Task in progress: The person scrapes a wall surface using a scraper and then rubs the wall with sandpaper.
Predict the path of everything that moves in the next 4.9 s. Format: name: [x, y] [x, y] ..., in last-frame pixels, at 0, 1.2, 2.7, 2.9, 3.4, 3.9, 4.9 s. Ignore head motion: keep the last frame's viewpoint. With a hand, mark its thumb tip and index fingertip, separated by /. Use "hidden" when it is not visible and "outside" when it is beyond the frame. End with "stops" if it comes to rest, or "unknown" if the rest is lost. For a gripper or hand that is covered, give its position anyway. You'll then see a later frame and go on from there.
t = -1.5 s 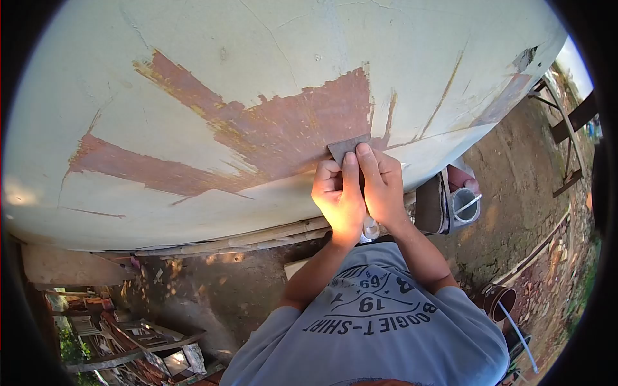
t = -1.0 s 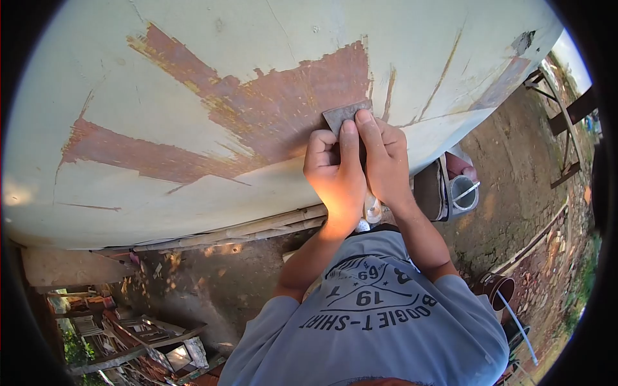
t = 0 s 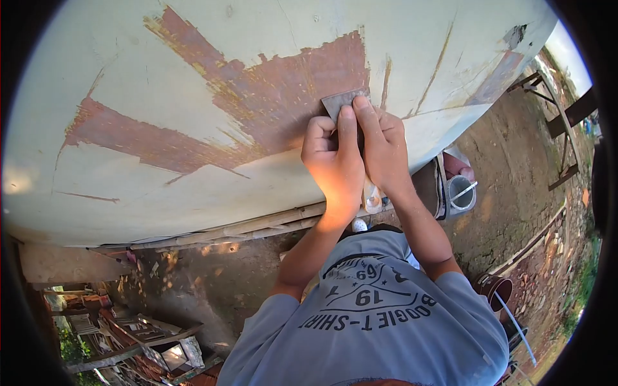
metal scraper with yellow and white handle: [343, 103] [338, 77] [336, 62] [336, 50] [338, 71] [333, 57] [405, 211]
left hand: [343, 108]/[348, 127] [339, 84]/[348, 110] [340, 72]/[350, 99] [339, 59]/[350, 91] [338, 77]/[349, 107] [335, 65]/[346, 97] [360, 164]/[352, 162]
right hand: [359, 98]/[351, 130] [359, 75]/[350, 113] [361, 55]/[349, 102] [364, 43]/[352, 95] [361, 62]/[349, 105] [359, 57]/[350, 103] [399, 189]/[397, 203]

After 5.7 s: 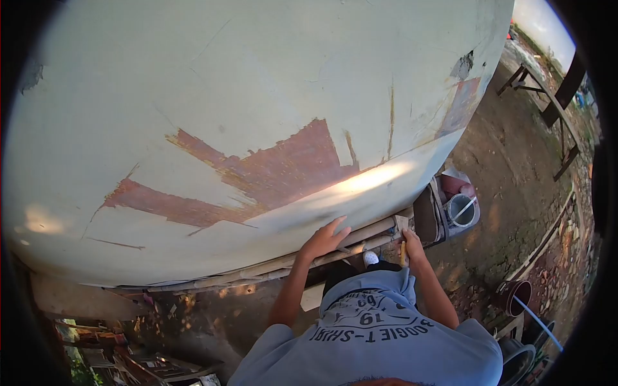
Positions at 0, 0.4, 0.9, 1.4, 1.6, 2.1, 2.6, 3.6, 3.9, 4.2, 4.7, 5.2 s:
metal scraper with yellow and white handle: [403, 234] [360, 205] [336, 188] [335, 187] stops
left hand: [349, 231]/[345, 217] [351, 237]/[352, 218] [346, 216]/[325, 187] [343, 203]/[318, 183] [344, 203]/[318, 184] [344, 202]/[319, 183] [342, 200]/[317, 181] [342, 200]/[315, 183] [341, 201]/[315, 183] stops
right hand: [403, 229]/[398, 233] [366, 212]/[364, 211] [342, 188]/[340, 188] [344, 179]/[341, 187] [346, 180]/[344, 189] [346, 176]/[346, 190] [345, 174]/[345, 189] [344, 172]/[344, 188] [343, 173]/[342, 189] stops

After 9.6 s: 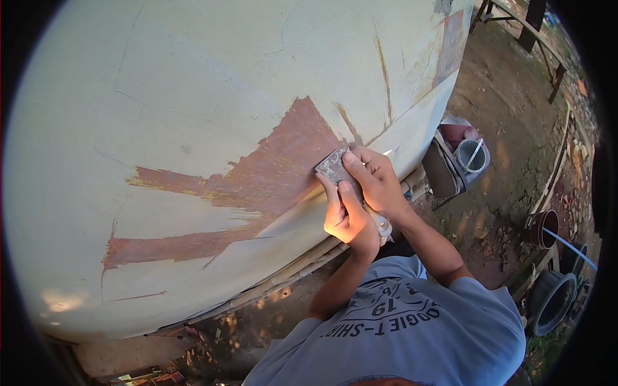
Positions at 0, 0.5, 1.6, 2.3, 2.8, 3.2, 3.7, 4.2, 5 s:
metal scraper with yellow and white handle: [335, 169] [327, 157] [322, 150] [323, 153] [394, 207] [429, 234] [427, 230] [357, 180] [333, 165]
left hand: [344, 186]/[321, 174] [338, 177]/[312, 166] [334, 171]/[307, 154] [335, 174]/[308, 157] [359, 199]/[353, 185] [349, 162]/[293, 126] [377, 221]/[375, 198] [353, 198]/[343, 192] [337, 173]/[346, 165]
right hand: [347, 156]/[347, 175] [342, 144]/[344, 168] [336, 133]/[334, 157] [336, 136]/[328, 157] [387, 178]/[382, 195] [425, 220]/[422, 227] [426, 225]/[424, 227] [364, 177]/[365, 180] [343, 155]/[358, 175]

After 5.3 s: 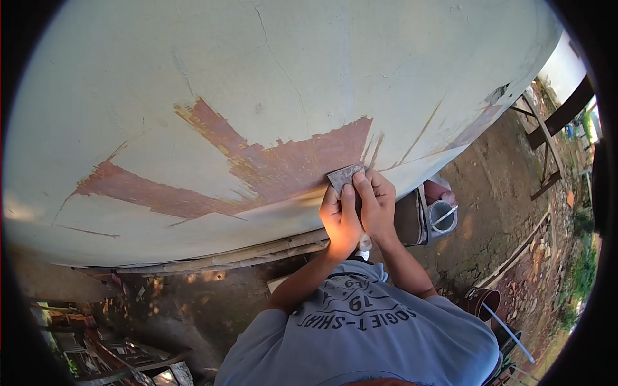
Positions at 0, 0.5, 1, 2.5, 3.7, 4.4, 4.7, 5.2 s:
metal scraper with yellow and white handle: [344, 179] [343, 180] [340, 174] [343, 174] [343, 170] stops
left hand: [345, 188]/[353, 182] [346, 189]/[354, 184] [342, 186]/[350, 182] [348, 180]/[352, 193] [348, 176]/[348, 197] [350, 174]/[351, 191] stops
right hand: [358, 174]/[362, 195] [357, 174]/[361, 196] [354, 168]/[359, 190] [359, 166]/[357, 189] [360, 160]/[357, 186] [362, 155]/[359, 182] stops

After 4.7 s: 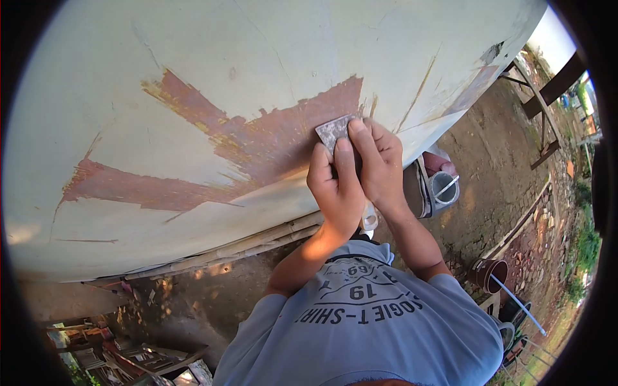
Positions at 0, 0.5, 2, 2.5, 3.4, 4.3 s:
metal scraper with yellow and white handle: [334, 133] [336, 135] [337, 123] [334, 118] [335, 107] [377, 199]
left hand: [343, 140]/[346, 160] [344, 140]/[348, 161] [345, 128]/[353, 151] [344, 129]/[353, 154] [346, 120]/[346, 157] [357, 187]/[347, 192]
right hand: [355, 121]/[353, 151] [355, 121]/[353, 151] [361, 101]/[356, 135] [358, 108]/[349, 140] [362, 90]/[351, 126] [378, 170]/[370, 187]

